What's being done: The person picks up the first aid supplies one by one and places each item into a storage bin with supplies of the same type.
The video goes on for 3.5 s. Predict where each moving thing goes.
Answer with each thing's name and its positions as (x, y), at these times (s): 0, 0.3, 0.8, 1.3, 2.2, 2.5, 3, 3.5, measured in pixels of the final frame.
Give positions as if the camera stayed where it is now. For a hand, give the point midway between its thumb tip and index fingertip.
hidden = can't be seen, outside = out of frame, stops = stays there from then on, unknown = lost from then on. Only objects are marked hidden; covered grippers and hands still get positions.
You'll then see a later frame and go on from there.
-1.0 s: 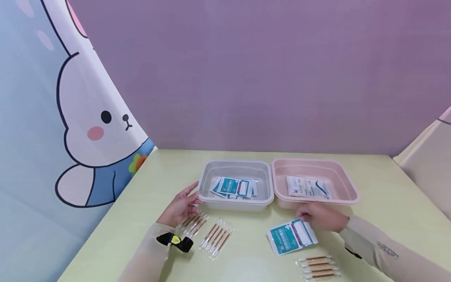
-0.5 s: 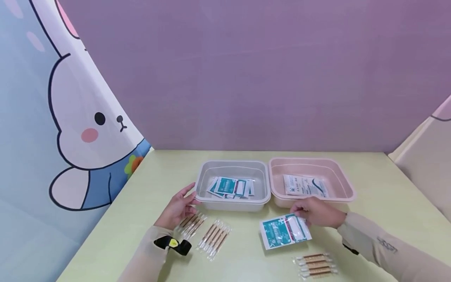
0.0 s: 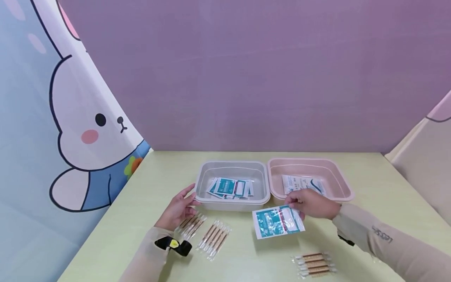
teal and white sachet: (278, 222) (277, 214) (276, 197) (264, 183) (233, 173) (229, 171) (228, 169) (230, 178)
right hand: (285, 209) (286, 202) (286, 188) (276, 175) (246, 164) (241, 162) (239, 164) (240, 171)

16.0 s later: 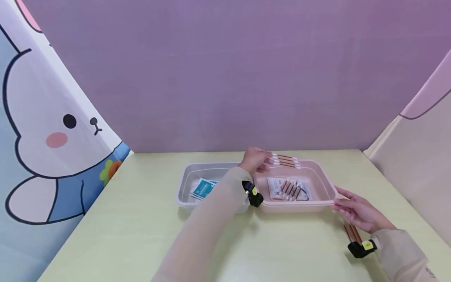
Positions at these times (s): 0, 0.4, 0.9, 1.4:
clear pack of brown cotton swabs: (285, 161) (283, 167) (279, 175) (283, 185)
left hand: (270, 155) (273, 161) (270, 171) unknown

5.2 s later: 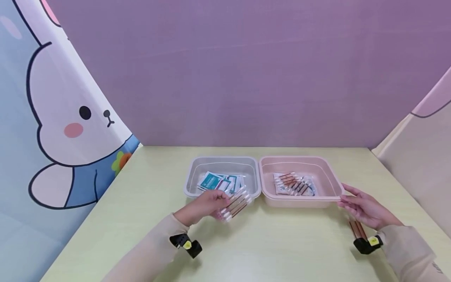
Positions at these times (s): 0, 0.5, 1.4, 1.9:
clear pack of brown cotton swabs: (236, 204) (263, 187) (280, 166) hidden
left hand: (229, 206) (256, 185) (274, 160) unknown

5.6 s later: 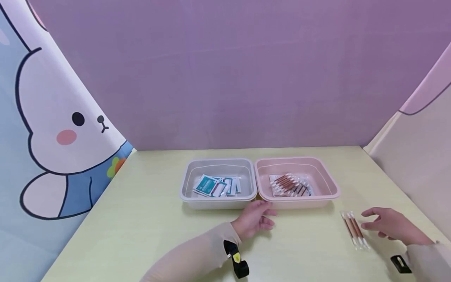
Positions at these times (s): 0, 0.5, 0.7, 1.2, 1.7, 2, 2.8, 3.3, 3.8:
narrow pack of brown cotton swabs: (354, 230) (354, 230) (353, 229) (353, 233) (352, 232) (348, 228) (338, 206) (324, 188) hidden
right hand: (362, 221) (359, 228) (357, 232) (356, 233) (353, 233) (349, 228) (336, 206) (323, 189) unknown

